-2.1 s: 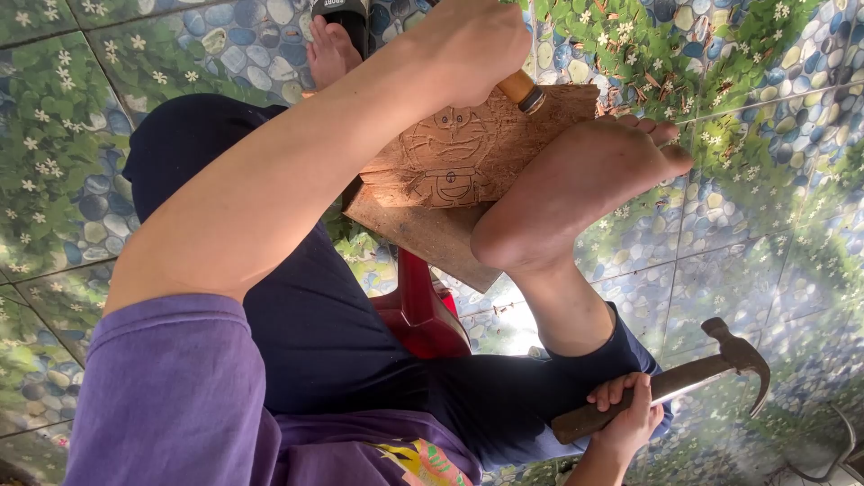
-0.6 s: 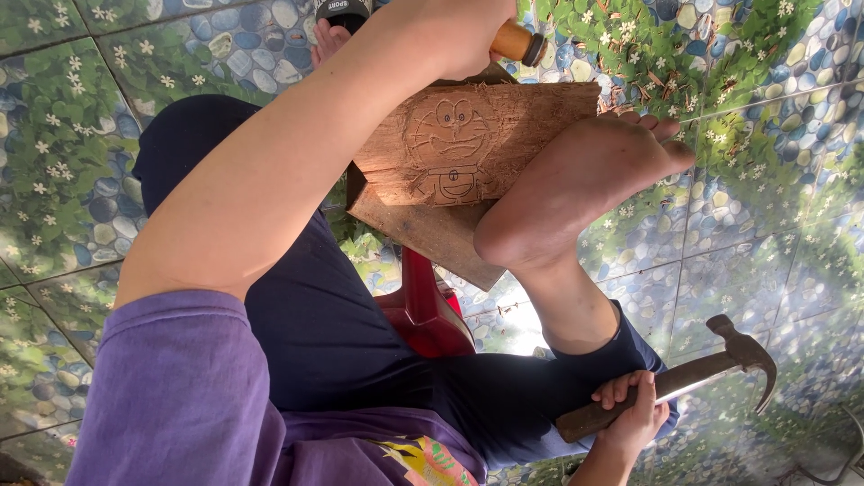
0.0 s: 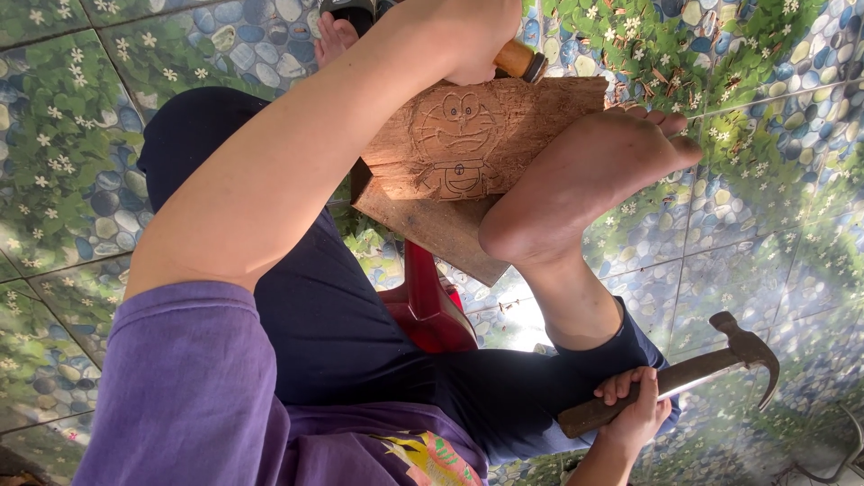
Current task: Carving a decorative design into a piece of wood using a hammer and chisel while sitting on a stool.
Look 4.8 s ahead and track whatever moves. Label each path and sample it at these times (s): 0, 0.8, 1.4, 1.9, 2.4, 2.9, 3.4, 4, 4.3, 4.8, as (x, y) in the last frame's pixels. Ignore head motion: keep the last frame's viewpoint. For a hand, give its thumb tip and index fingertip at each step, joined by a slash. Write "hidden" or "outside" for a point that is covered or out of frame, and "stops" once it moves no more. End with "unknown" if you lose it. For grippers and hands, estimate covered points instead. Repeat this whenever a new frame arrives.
claw hammer with wooden handle: (686, 374) (694, 432) outside (698, 358) (595, 270) (551, 288) (596, 262) (497, 215) (481, 211) (481, 211)
chisel with orange wooden handle: (494, 51) (433, 7) (436, 93) (444, 102) (453, 112) (437, 121) (488, 152) (569, 202) (648, 278) (560, 269)
carved reddish wooden plank: (467, 138) (468, 153) (492, 160) (507, 166) (523, 172) (509, 174) (508, 188) stops
left hand: (476, 56)/(472, 58) (487, 46)/(483, 40) (459, 125)/(506, 88) unknown
right hand: (649, 369)/(632, 384) (653, 407)/(631, 427) outside (656, 354)/(627, 384) (557, 306)/(557, 323) (525, 313)/(527, 327) (565, 285)/(567, 305) (488, 244)/(512, 253) (663, 322)/(631, 275) (534, 283)/(523, 276)

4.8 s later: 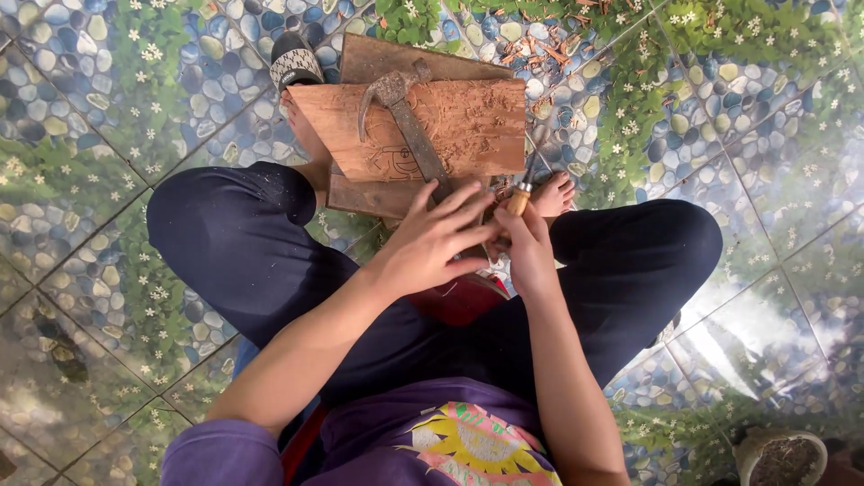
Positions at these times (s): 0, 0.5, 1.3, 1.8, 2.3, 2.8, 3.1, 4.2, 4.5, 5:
chisel with orange wooden handle: (522, 189) (482, 186) (485, 157) (496, 154) (536, 157) (537, 153) (544, 156) (503, 161) (493, 159) (475, 172)
left hand: (489, 270)/(495, 233) (436, 216)/(400, 134) (439, 217)/(385, 133) (439, 212)/(382, 130) (438, 211)/(385, 130) (433, 206)/(381, 128) (430, 199)/(380, 128) stops
right hand: (504, 212)/(497, 212) (477, 208)/(483, 198) (476, 172)/(490, 180) (489, 174)/(502, 177) (531, 150)/(539, 156) (536, 167)/(557, 172) (536, 175)/(538, 187) (502, 185)/(485, 189) (501, 178)/(474, 189) (492, 185)/(470, 202)

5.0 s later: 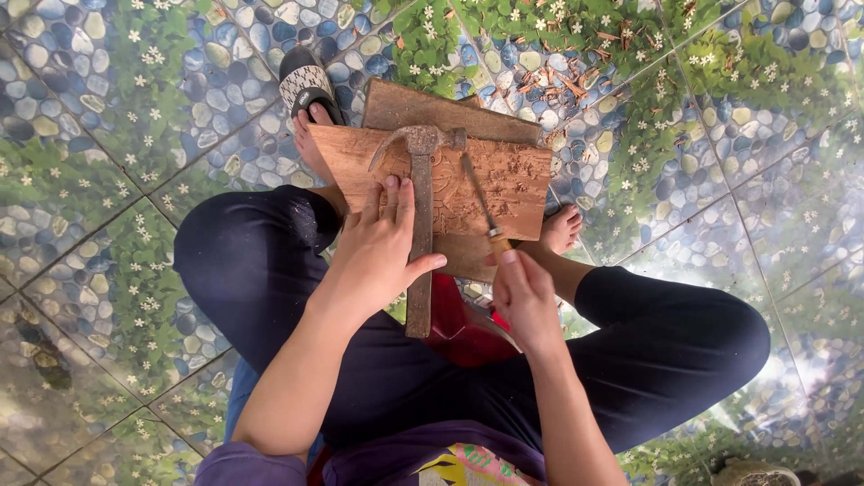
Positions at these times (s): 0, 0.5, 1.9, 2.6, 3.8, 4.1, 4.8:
chisel with orange wooden handle: (494, 232) (518, 227) (503, 238) (524, 237) (519, 241) (559, 232) (507, 243)
left hand: (448, 259)/(405, 181) (447, 258)/(403, 181) (446, 258)/(403, 182) (446, 259)/(404, 181) (447, 261)/(427, 177) stops
right hand: (511, 249)/(487, 262) (529, 246)/(499, 256) (517, 255)/(487, 271) (523, 260)/(499, 272) (524, 265)/(531, 269) (552, 257)/(556, 258) (509, 264)/(522, 267)

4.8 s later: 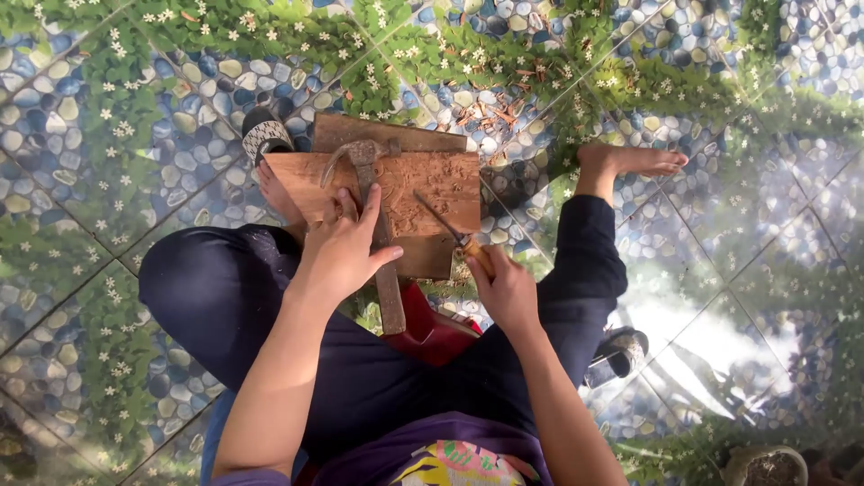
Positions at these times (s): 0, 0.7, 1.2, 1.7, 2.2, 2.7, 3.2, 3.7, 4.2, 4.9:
chisel with orange wooden handle: (463, 240) (481, 242) (460, 255) (481, 232) (451, 250) (469, 244) (481, 236) (472, 243) (497, 247) (485, 220)
left hand: (403, 250)/(376, 188) (354, 192)/(339, 180) (351, 193)/(340, 184) (326, 177)/(328, 180) (307, 166)/(319, 174) (308, 175)/(324, 181) (329, 178)/(340, 185) (346, 174)/(356, 183) (368, 178)/(372, 185) (362, 179)/(369, 188)
right hand: (468, 259)/(481, 260) (480, 265)/(485, 261) (470, 273)/(469, 271) (488, 259)/(489, 257) (464, 272)/(473, 267) (487, 261)/(484, 263) (488, 258)/(494, 264) (484, 268)/(494, 277) (490, 273)/(508, 295) (485, 242)/(492, 251)

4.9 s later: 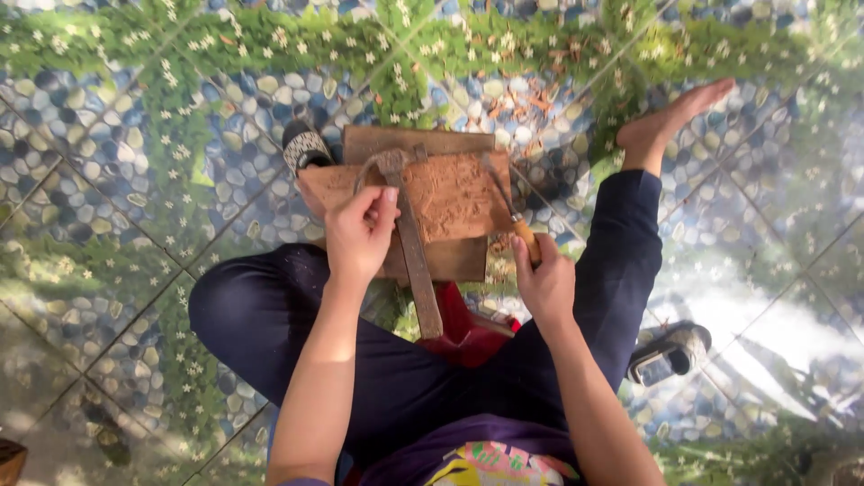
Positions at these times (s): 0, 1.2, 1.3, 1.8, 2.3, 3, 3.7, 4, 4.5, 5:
chisel with orange wooden handle: (517, 219) (525, 213) (504, 224) (503, 233) (494, 240) (489, 263) (503, 258) (525, 249) (516, 239) (516, 240)
left hand: (388, 190)/(395, 197) (394, 199)/(400, 208) (396, 199)/(403, 211) (400, 198)/(403, 210) (404, 196)/(408, 207) (407, 200)/(408, 211) stops
right hand: (517, 242)/(526, 250) (532, 239)/(537, 236) (508, 255)/(515, 247) (514, 260)/(520, 252) (510, 266)/(518, 254) (506, 286)/(511, 274) (520, 281)/(528, 274) (548, 271)/(549, 269) (535, 258)/(537, 258) (519, 270)/(524, 265)

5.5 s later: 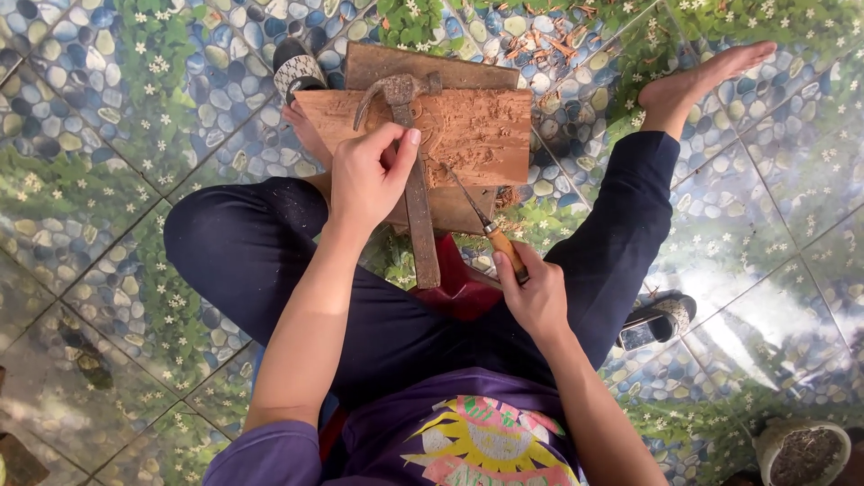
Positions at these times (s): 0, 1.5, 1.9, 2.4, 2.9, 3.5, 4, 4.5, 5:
claw hammer with wooden handle: (414, 175) (406, 170) (362, 155) (333, 128) (334, 130) (337, 135) (389, 149) (404, 155) (404, 151)
chisel with orange wooden handle: (490, 228) (482, 203) (510, 217) (507, 237) (489, 260) (484, 222) (507, 225) (483, 221) (500, 219)
left hand: (412, 132)/(412, 153) (430, 187)/(386, 205) (380, 166)/(342, 197) (350, 130)/(329, 171) (351, 130)/(329, 172) (352, 133)/(333, 173) (410, 157)/(379, 192) (420, 169)/(386, 189) (421, 184)/(387, 185)
right hand: (500, 255)/(504, 252) (492, 235)/(499, 242) (514, 253)/(525, 279) (506, 267)/(494, 290) (492, 284)/(487, 306) (490, 240)/(486, 284) (508, 248)/(492, 275) (482, 243)/(473, 270) (508, 234)/(516, 257)

